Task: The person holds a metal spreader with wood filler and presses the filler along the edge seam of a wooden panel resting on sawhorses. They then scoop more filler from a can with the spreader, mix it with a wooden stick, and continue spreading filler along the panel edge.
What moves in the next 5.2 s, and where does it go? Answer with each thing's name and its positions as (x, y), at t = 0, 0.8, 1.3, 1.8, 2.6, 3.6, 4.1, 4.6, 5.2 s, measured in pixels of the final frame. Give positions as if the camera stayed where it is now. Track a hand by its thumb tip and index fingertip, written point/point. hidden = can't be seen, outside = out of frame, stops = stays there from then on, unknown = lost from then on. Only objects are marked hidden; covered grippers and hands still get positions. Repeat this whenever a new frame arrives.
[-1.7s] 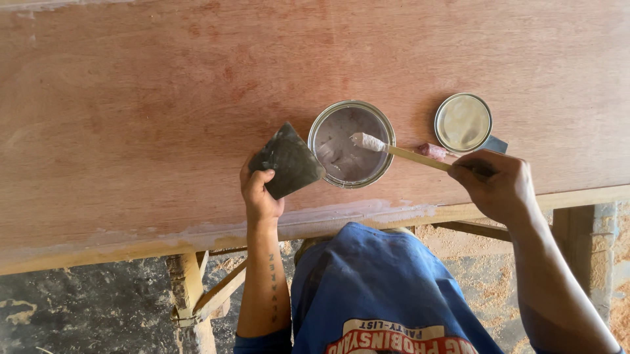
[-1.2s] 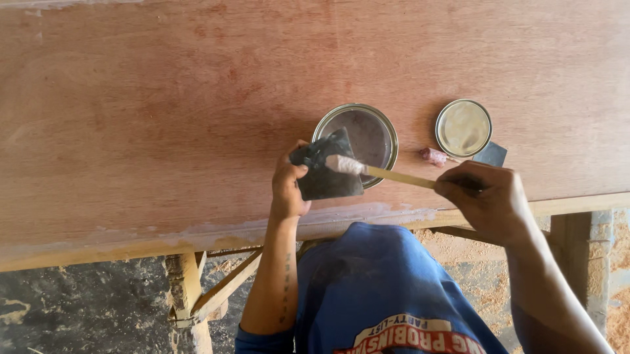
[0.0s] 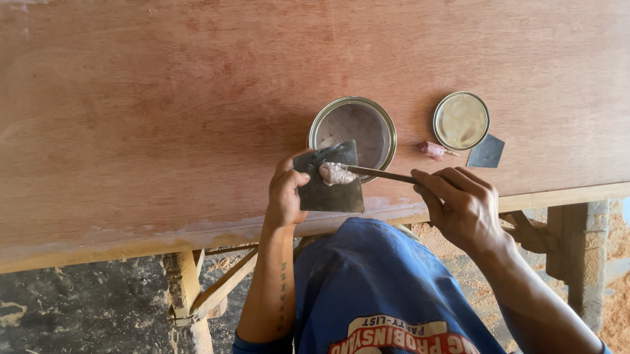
large dark metal spreader: (330, 180) (290, 175) (280, 180) (274, 174) (309, 158) (339, 183) (335, 185) (331, 189) (289, 176)
long flat wooden stick: (397, 177) (398, 149) (371, 155) (382, 161) (418, 156) (414, 173) (406, 183) (428, 175) (381, 155)
left hand: (302, 178)/(313, 151) (260, 178)/(268, 156) (250, 187)/(258, 161) (245, 184)/(253, 158) (280, 158)/(288, 138) (308, 186)/(320, 165) (301, 186)/(316, 163) (297, 189)/(312, 166) (256, 183)/(266, 159)
right hand: (416, 185)/(415, 173) (438, 152)/(430, 149) (378, 154)/(374, 152) (404, 163)/(401, 155) (458, 166)/(454, 154) (440, 178)/(440, 170) (429, 192)/(427, 183) (432, 172)/(443, 172) (394, 153)/(394, 156)

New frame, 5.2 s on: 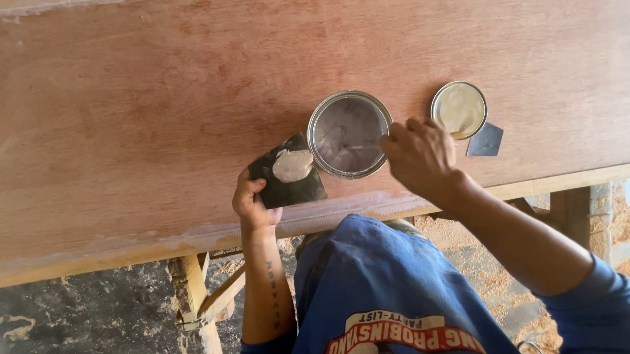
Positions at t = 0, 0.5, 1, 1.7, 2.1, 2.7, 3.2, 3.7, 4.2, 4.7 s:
large dark metal spreader: (289, 173) (282, 167) (300, 149) (338, 156) (336, 160) (330, 157) (322, 155) (320, 152) (329, 154) (331, 151)
long flat wooden stick: (379, 148) (386, 156) (421, 139) (422, 167) (429, 163) (397, 172) (427, 183) (403, 178) (409, 171) (424, 174)
left hand: (257, 183)/(265, 157) (253, 179)/(259, 153) (272, 153)/(280, 131) (300, 159)/(314, 135) (298, 159)/(314, 139) (290, 155)/(311, 137) (292, 153)/(311, 142) (291, 153)/(309, 139) (305, 152)/(323, 143) (304, 149)/(320, 139)
right hand: (392, 144)/(392, 147) (404, 154)/(407, 147) (447, 143)/(455, 135) (442, 166)/(447, 157) (444, 161)/(452, 156) (415, 188)/(414, 171) (448, 200)/(451, 181) (431, 186)/(424, 185) (435, 184)/(430, 178) (444, 195)/(440, 175)

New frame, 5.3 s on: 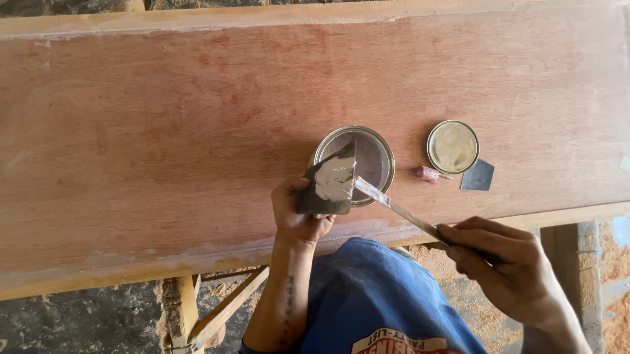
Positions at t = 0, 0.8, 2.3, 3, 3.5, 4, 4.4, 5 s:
large dark metal spreader: (329, 182) (273, 207) (246, 232) (258, 237) (284, 267) (371, 259) (415, 234) (505, 214)
long flat wooden stick: (421, 225) (506, 144) (386, 115) (348, 155) (361, 162) stops
round metal can lid: (453, 148) (453, 148) (358, 164) stops
red plastic hardener packet: (426, 173) (426, 173) hidden hidden (425, 178) (423, 255) (454, 279) (512, 268)
thin red-tipped applicator stick: (446, 177) (446, 177) (446, 177) (446, 177) hidden hidden hidden (597, 298)
left hand: (303, 177)/(323, 169) (251, 210)/(276, 195) (227, 242)/(232, 224) (237, 245)/(246, 224) (266, 285)/(279, 259) (367, 271)/(362, 243) (420, 259)/(429, 239) (495, 245)/(504, 222)
right hand: (450, 250)/(438, 225) (488, 157)/(487, 160) (395, 138)/(399, 142) (388, 170)/(394, 154) (417, 185)/(425, 162) (431, 263)/(427, 249) (469, 316)/(466, 269) (599, 301)/(615, 305)

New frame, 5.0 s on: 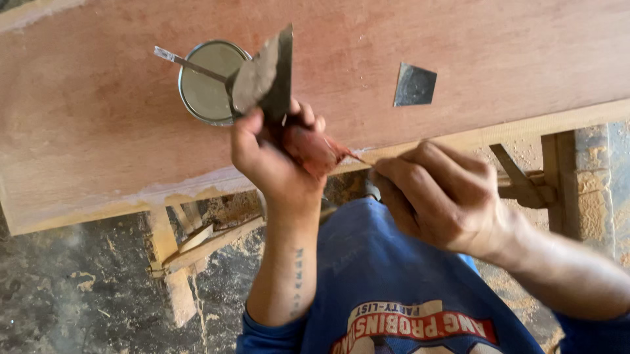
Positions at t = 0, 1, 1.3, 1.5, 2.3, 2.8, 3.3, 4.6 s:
large dark metal spreader: (266, 79) (273, 27) (276, 24) (278, 23) (328, 130) (300, 132) (298, 132) (288, 134)
red plastic hardener packet: (313, 148) (305, 117) (308, 116) (309, 119) (318, 206) (302, 205) stops
thin red-tipped applicator stick: (358, 158) (370, 147) (369, 152) (376, 153) (373, 116) (369, 147) (377, 155) (366, 142)
left hand: (255, 115)/(282, 92) (248, 63)/(279, 67) (252, 64)/(280, 65) (252, 62)/(282, 64) (277, 137)/(335, 104) (255, 137)/(315, 95) (259, 138)/(322, 94) (254, 145)/(304, 120)
right hand: (384, 169)/(392, 168) (405, 154)/(401, 155) (414, 158)/(409, 161) (430, 164)/(426, 167) (409, 130)/(413, 143) (388, 154)/(396, 163) (404, 161)/(416, 172) (377, 161)/(386, 169)

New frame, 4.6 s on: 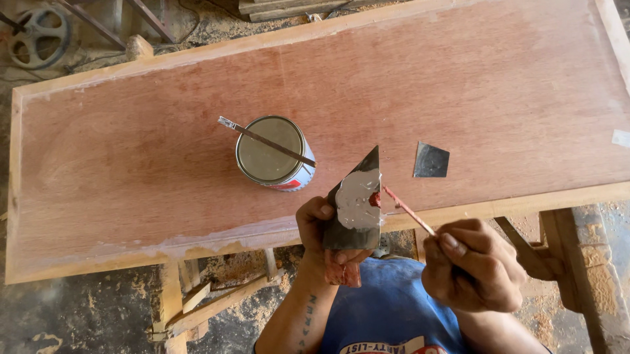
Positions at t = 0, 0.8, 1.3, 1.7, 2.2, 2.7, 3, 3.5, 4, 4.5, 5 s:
large dark metal spreader: (355, 204) (352, 208) (307, 160) (306, 157) (309, 165) (246, 218) (212, 245) (251, 277) (300, 269) (336, 241) (336, 232)
small dark metal spreader: (431, 161) (431, 161) (431, 161) (431, 161) (431, 161) (431, 161) (431, 161) (431, 161) (469, 186) stops
red plastic hardener packet: (343, 269) (342, 273) (330, 225) (336, 213) (340, 222) (311, 217) (261, 157) stops
thin red-tipped applicator stick: (411, 212) (400, 219) (405, 258) (381, 233) (379, 230) (333, 195) (313, 179) (285, 158) stops
left hand: (324, 211)/(371, 194) (322, 217)/(366, 196) (285, 184)/(310, 175) (288, 182)/(309, 171) (294, 195)/(319, 177) (248, 244)/(239, 213) (216, 272)/(205, 243) (239, 295)/(242, 255) (287, 282)/(292, 245) (322, 256)/(329, 219) (318, 243)/(327, 211)
right hand: (440, 232)/(450, 239) (430, 234)/(441, 241) (440, 264)/(444, 270) (416, 246)/(423, 247) (377, 238)/(390, 220) (323, 236)/(329, 207) (269, 174)/(273, 148) (425, 166)/(459, 175) (461, 191)/(515, 188) (453, 189)/(498, 198) (451, 189)/(486, 192)

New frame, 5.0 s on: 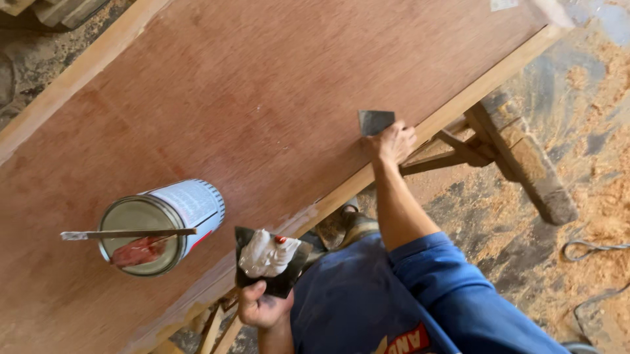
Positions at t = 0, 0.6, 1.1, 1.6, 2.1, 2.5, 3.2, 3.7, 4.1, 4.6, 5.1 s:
large dark metal spreader: (269, 261) hidden hidden hidden (394, 219) (407, 248) (381, 268) (370, 260) (358, 249) (363, 265) (356, 268)
small dark metal spreader: (376, 125) (374, 126) (426, 179) (404, 173) (516, 186) (548, 251) (475, 268) (458, 281) (438, 281) (420, 293) (379, 342)
left hand: (255, 286)/(250, 244) (263, 196)/(279, 162) unknown
right hand: (363, 141)/(396, 125) (362, 144)/(404, 126) (418, 170)/(427, 174) (400, 158)/(397, 159) (505, 185)/(508, 168) (529, 237)/(552, 193) (459, 256)/(465, 202) (446, 270)/(445, 218) (425, 268)/(424, 220) (444, 291)/(438, 271) (420, 334)/(385, 330)

